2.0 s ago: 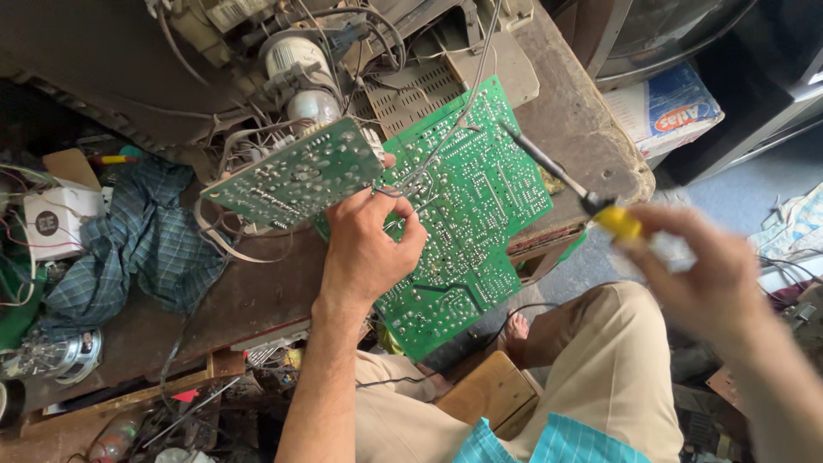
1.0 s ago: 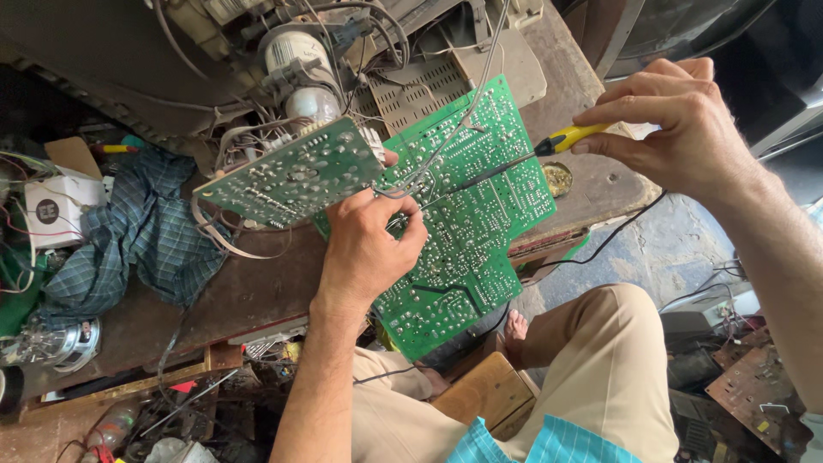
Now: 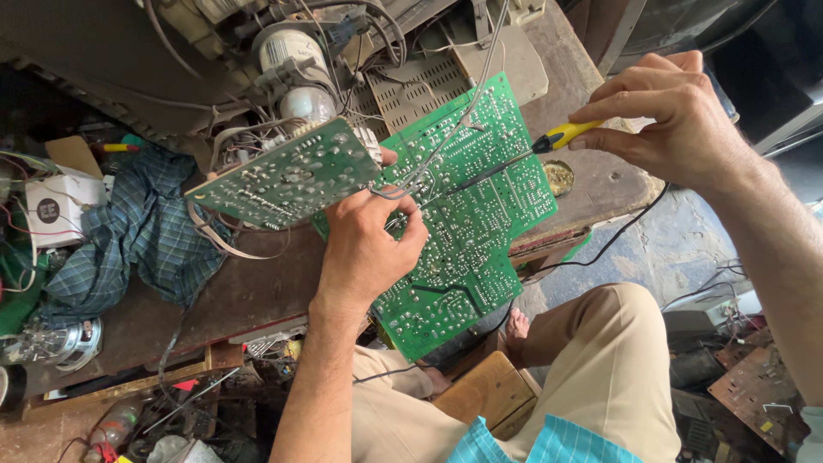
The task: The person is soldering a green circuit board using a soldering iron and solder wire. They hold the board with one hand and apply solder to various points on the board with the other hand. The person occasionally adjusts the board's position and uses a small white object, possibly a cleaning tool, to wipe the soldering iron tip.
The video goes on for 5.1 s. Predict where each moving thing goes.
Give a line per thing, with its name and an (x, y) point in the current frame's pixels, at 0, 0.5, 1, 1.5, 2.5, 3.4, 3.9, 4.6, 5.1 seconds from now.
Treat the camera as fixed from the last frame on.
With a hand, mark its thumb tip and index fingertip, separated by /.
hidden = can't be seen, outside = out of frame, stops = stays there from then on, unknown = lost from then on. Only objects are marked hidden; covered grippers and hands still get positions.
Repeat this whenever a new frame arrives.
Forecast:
yellow-handled soldering iron: (543, 144) (544, 142) (542, 144) (546, 136) (556, 204) (551, 205) (550, 208) (546, 232) (567, 238)
right hand: (584, 152)/(578, 121) (586, 149)/(581, 117) (584, 149)/(581, 118) (594, 141)/(596, 110) (591, 223)/(598, 197) (587, 224)/(594, 198) (585, 228)/(590, 202) (574, 255)/(585, 235) (585, 266)/(605, 242)

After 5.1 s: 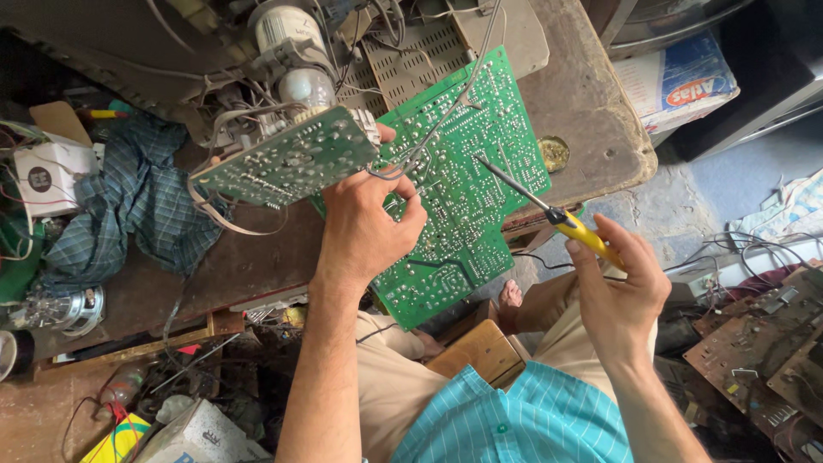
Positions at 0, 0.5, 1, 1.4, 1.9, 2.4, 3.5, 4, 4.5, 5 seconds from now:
yellow-handled soldering iron: (557, 216) (525, 257) (509, 250) (504, 255) (546, 252) (527, 237) (496, 246) (497, 246) (496, 242) (505, 230)
thin silver solder wire: (418, 190) (418, 190) (417, 191) (416, 189) hidden hidden (398, 189) stops
small grey-green circuit board: (288, 158) (292, 159) (294, 157) (296, 156) (301, 154) (311, 152) stops
left hand: (413, 200)/(405, 200) (412, 196)/(405, 198) (411, 195)/(405, 197) (409, 193)/(402, 196) (397, 193)/(386, 195) (396, 199)/(386, 200) (397, 196)/(388, 200) (392, 196)/(382, 197) (396, 193)/(389, 193) (396, 192)/(389, 193)
right hand: (572, 244)/(593, 221) (543, 290)/(555, 268) (526, 287)/(538, 266) (519, 291)/(527, 270) (556, 292)/(573, 268) (552, 278)/(564, 253) (524, 288)/(529, 261) (519, 285)/(526, 261) (522, 280)/(527, 257) (532, 262)/(538, 237)

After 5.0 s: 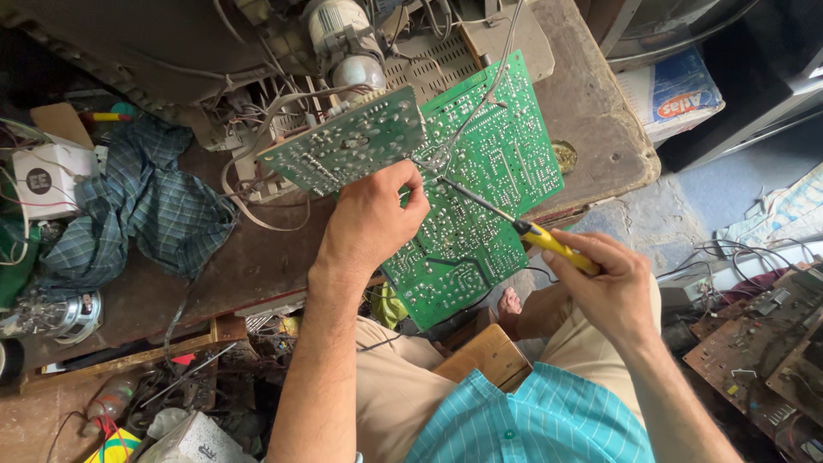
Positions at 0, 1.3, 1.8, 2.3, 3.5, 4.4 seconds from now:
thin silver solder wire: (422, 185) (420, 184) (420, 185) (419, 183) (394, 196) (406, 199)
left hand: (419, 190)/(411, 191) (416, 192)/(408, 192) (415, 191)/(408, 190) (416, 189)/(408, 189) (387, 203)/(377, 200) (402, 203)/(394, 204)

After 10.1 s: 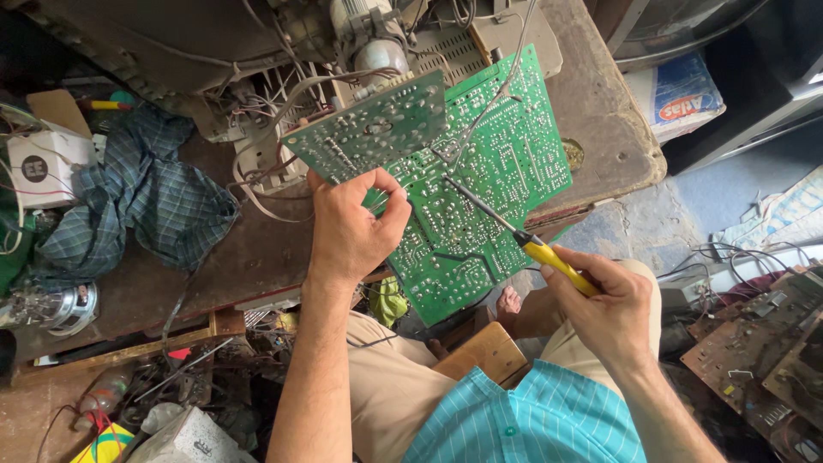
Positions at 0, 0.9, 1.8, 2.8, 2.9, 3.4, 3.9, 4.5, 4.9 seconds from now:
yellow-handled soldering iron: (522, 238) (522, 237) (523, 236) (579, 164) (576, 187) (509, 226) stops
small grey-green circuit board: (368, 127) (368, 127) (367, 127) (379, 124) (376, 125) (382, 124) stops
left hand: (401, 195)/(396, 200) (402, 196)/(396, 198) (403, 196)/(396, 200) (386, 193)/(379, 196) (384, 191)/(376, 192) (388, 195)/(382, 198) (390, 195)/(383, 197) (393, 196)/(385, 197) (387, 192)/(380, 193)
right hand: (550, 272)/(558, 249) (551, 275)/(559, 249) (553, 276)/(559, 250) (629, 190)/(631, 153) (622, 226)/(630, 186) (546, 262)/(548, 231) (538, 263)/(537, 234) stops

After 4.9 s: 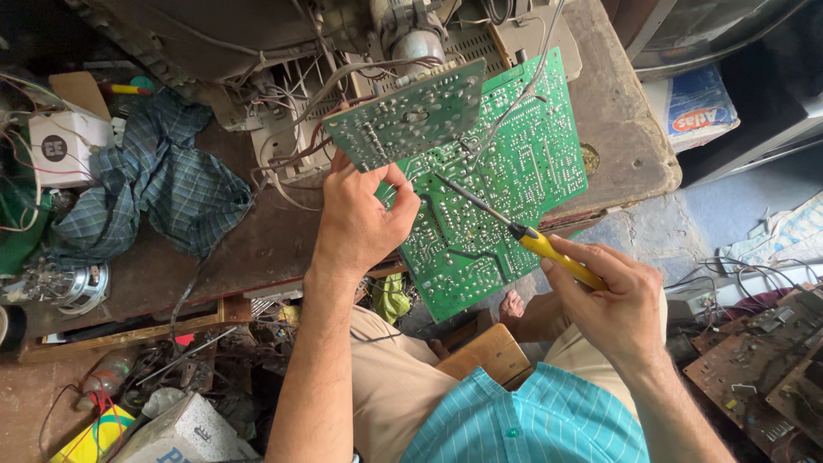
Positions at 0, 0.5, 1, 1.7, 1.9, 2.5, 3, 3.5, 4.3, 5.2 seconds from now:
yellow-handled soldering iron: (518, 230) (516, 231) (516, 236) (513, 235) (512, 234) (518, 234) (509, 231) (505, 237) (532, 251) (527, 246)
thin silver solder wire: (411, 181) (412, 182) (412, 182) (412, 181) (412, 182) (412, 181) (413, 181) (412, 182) (420, 201) (419, 195)
small grey-green circuit board: (408, 116) (409, 115) (410, 115) (413, 114) (415, 113) (421, 113) (422, 113) (424, 112) (416, 112) (416, 111)
left hand: (405, 186)/(398, 187) (404, 188)/(400, 187) (405, 185)/(400, 186) (404, 187)/(398, 190) (405, 184)/(398, 186) (405, 183)/(398, 187) (407, 188)/(398, 192) (408, 187)/(399, 193) (416, 205)/(406, 210) (417, 198)/(406, 202)
right hand: (551, 266)/(554, 237) (548, 268)/(553, 239) (544, 271)/(550, 243) (543, 271)/(548, 244) (541, 270)/(546, 243) (545, 271)/(552, 244) (535, 268)/(542, 243) (529, 275)/(537, 251) (564, 283)/(569, 259) (558, 281)/(563, 253)

